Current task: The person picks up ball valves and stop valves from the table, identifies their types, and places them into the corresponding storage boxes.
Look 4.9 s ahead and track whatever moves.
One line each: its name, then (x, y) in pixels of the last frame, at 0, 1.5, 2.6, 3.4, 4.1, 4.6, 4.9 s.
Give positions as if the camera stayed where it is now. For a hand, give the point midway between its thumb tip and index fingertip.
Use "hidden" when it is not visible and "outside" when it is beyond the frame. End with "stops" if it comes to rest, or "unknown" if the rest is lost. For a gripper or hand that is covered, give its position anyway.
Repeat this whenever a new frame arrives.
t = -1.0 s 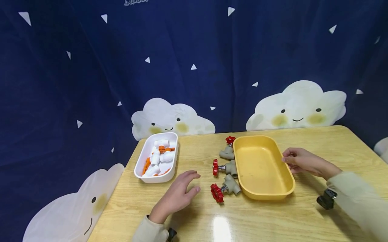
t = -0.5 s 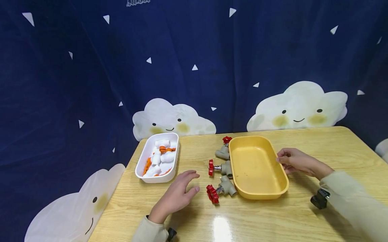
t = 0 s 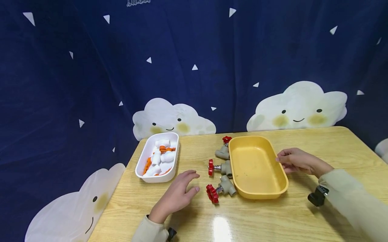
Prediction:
left hand: (201, 181) (212, 152) (222, 149) (231, 151) stops

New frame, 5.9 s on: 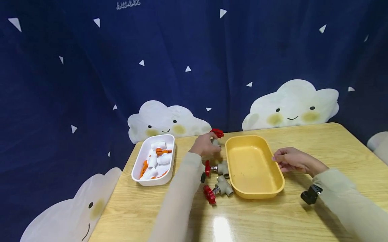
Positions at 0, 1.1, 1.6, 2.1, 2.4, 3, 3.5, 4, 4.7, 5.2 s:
gray stop valve with red handwheel: (216, 140) (217, 135) (227, 137) (242, 143) (250, 148) (251, 149) (252, 149) (250, 149) stops
left hand: (219, 144) (222, 140) (230, 142) (244, 149) (252, 154) (252, 155) (253, 156) (250, 157) (246, 157) (245, 153)

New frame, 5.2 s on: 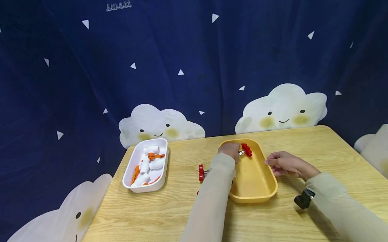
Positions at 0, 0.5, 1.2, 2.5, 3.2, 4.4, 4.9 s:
gray stop valve with red handwheel: (203, 173) (203, 173) (203, 173) (203, 173) (212, 179) (196, 178) (195, 180)
left hand: (239, 156) (237, 155) (237, 141) (219, 161) (225, 173) (210, 170) (207, 170)

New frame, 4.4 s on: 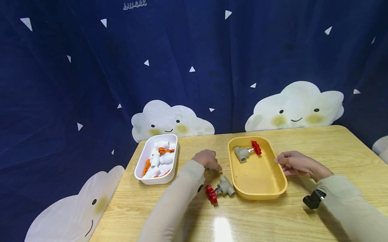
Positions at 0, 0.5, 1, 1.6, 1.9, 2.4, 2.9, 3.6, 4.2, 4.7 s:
left hand: (218, 167) (216, 166) (213, 160) (209, 169) (207, 169) (204, 170) (202, 170) (200, 171) (201, 171) (203, 165)

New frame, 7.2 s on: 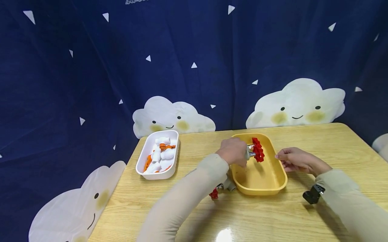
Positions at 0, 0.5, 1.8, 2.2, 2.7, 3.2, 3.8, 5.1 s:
gray stop valve with red handwheel: (249, 154) (254, 155) (261, 159) (260, 160) (257, 159) (256, 158) (256, 158) (252, 162)
left hand: (244, 161) (249, 163) (257, 166) (256, 167) (252, 166) (250, 164) (252, 163) (228, 152)

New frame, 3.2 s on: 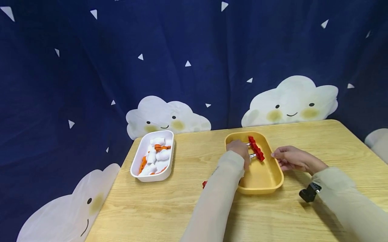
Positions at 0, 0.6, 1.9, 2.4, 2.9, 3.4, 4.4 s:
gray stop valve with red handwheel: (205, 184) (205, 184) (205, 184) (205, 184) (205, 184) (219, 186) (218, 185)
left hand: (246, 163) (248, 162) (224, 152) (225, 179) (227, 188) (223, 191) (222, 191)

